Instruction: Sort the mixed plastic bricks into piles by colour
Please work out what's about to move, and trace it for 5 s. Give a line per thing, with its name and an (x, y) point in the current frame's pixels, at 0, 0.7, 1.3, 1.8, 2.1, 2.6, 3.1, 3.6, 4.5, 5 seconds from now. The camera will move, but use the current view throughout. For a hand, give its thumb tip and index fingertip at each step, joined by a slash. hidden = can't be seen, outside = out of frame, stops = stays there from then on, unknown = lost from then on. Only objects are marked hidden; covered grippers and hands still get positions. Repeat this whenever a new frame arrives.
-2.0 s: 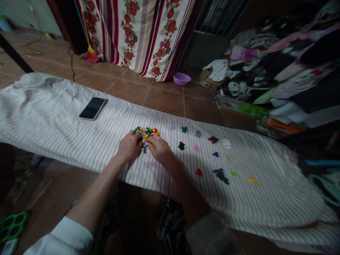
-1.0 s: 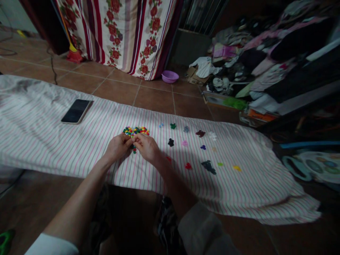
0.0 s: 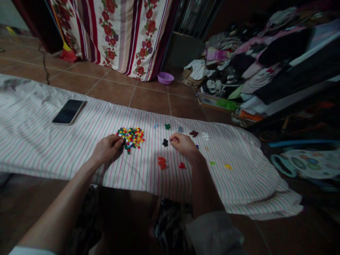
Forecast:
small black brick: (171, 140) (167, 141) (162, 141) (163, 141) hidden hidden hidden hidden hidden hidden
left hand: (122, 140)/(123, 143) (122, 140)/(124, 142) (122, 140)/(124, 142) (122, 140)/(123, 143) (122, 140)/(123, 142) (117, 138)/(119, 138) (112, 137)/(115, 138) (108, 136)/(111, 137) (103, 142)/(107, 144) (112, 141)/(117, 142)
right hand: (174, 143)/(169, 141) (170, 145)/(165, 142) (165, 145)/(160, 142) (167, 144)/(161, 140) (168, 142)/(162, 139) (144, 144)/(138, 144) (136, 143)/(131, 141) (127, 141)/(125, 140) (127, 140)/(123, 140) (126, 139)/(123, 138)

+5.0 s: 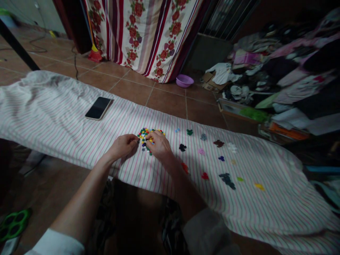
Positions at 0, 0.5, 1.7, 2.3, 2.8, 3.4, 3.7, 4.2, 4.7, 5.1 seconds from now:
small black brick: (146, 139) (173, 134) (183, 142) hidden hidden hidden hidden hidden hidden hidden
left hand: (137, 141)/(139, 142) (135, 139)/(138, 139) (136, 139)/(137, 140) (140, 145)/(142, 145) (139, 146)/(142, 145) (137, 144)/(138, 147) stops
right hand: (149, 140)/(145, 139) (176, 137)/(172, 135) (188, 143)/(181, 141) (156, 141)/(149, 141) (148, 143)/(143, 143) (147, 144)/(144, 143) (147, 144)/(143, 142) (145, 145)/(143, 146) (147, 145)/(144, 146) (152, 142)/(148, 142)

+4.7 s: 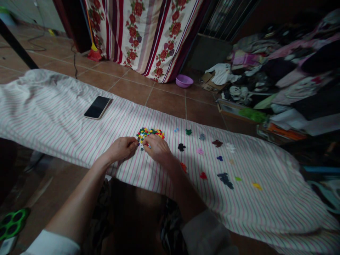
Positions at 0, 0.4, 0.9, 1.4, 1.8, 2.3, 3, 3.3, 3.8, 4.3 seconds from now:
small black brick: (144, 145) (148, 140) (165, 136) (186, 140) (187, 144) (183, 145) hidden hidden hidden hidden
left hand: (136, 143)/(136, 149) (137, 143)/(138, 147) (138, 142)/(139, 145) (140, 142)/(141, 145) (143, 141)/(144, 144) (149, 138)/(149, 142) (144, 136)/(145, 139) (139, 135)/(140, 137) (129, 132)/(130, 135) (127, 134)/(129, 137)
right hand: (146, 145)/(143, 145) (151, 142)/(147, 142) (169, 138)/(164, 137) (191, 142)/(185, 141) (191, 144)/(183, 144) (189, 146)/(181, 144) (186, 142)/(181, 140) (161, 140)/(157, 141) (146, 143)/(142, 142) (145, 142)/(145, 144)

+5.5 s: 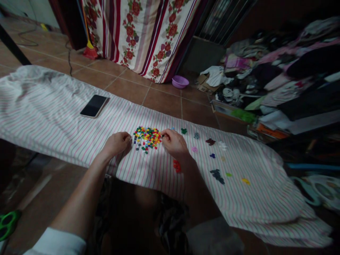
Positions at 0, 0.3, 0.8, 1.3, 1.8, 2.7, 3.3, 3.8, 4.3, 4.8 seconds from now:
small black brick: (162, 135) (175, 136) (184, 142) (182, 146) (180, 144) hidden hidden hidden hidden hidden
small grey brick: hidden hidden hidden hidden hidden hidden hidden hidden (150, 142) (201, 145)
right hand: (166, 138)/(160, 136) (180, 138)/(174, 136) (188, 144)/(182, 142) (186, 149)/(181, 145) (185, 147)/(180, 145) (145, 143)/(141, 144) (141, 143)/(141, 144) (140, 143)/(139, 143) (154, 143)/(150, 141) (206, 151)/(201, 148)

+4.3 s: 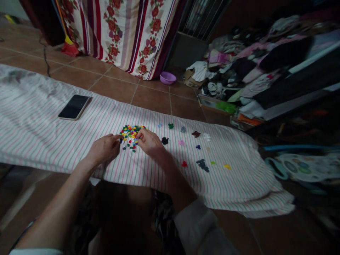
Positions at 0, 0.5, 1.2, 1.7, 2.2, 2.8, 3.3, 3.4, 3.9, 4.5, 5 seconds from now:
small grey brick: (137, 140) (186, 138) (181, 137) (176, 131) (202, 158) (198, 157) stops
small grey brick: (124, 149) (124, 149) (124, 149) (124, 149) (124, 149) (124, 149) (124, 149) (124, 149) (125, 144) (123, 145) (153, 141)
left hand: (118, 142)/(121, 137) (117, 141)/(117, 141) (118, 141)/(117, 141) (118, 142)/(117, 142) (117, 143)/(116, 143) (117, 142)/(116, 142) (116, 143)/(117, 143) (116, 143)/(117, 143) (124, 147)/(124, 146) (124, 143)/(121, 149) (119, 142)/(119, 145)
right hand: (141, 140)/(137, 138) (190, 142)/(185, 140) (186, 141)/(180, 138) (179, 131)/(175, 130) (207, 162)/(203, 161) (202, 154)/(199, 156) (159, 145)/(156, 149) (149, 145)/(146, 149) (130, 146)/(126, 144) (124, 146)/(122, 148) (157, 145)/(153, 144)

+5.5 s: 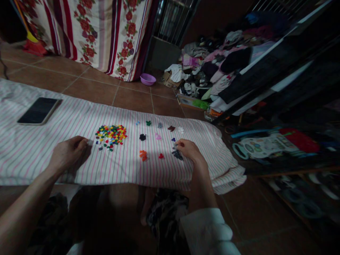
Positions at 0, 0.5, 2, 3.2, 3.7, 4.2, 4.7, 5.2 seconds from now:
small grey brick: hidden hidden (100, 148) (112, 134) (170, 139) (177, 145) (176, 148) hidden
right hand: (180, 148)/(175, 147) (179, 146)/(173, 146) (106, 144)/(105, 145) (116, 134)/(112, 136) (172, 139)/(168, 140) (182, 147)/(177, 148) (179, 149)/(176, 149) (180, 156)/(179, 151)

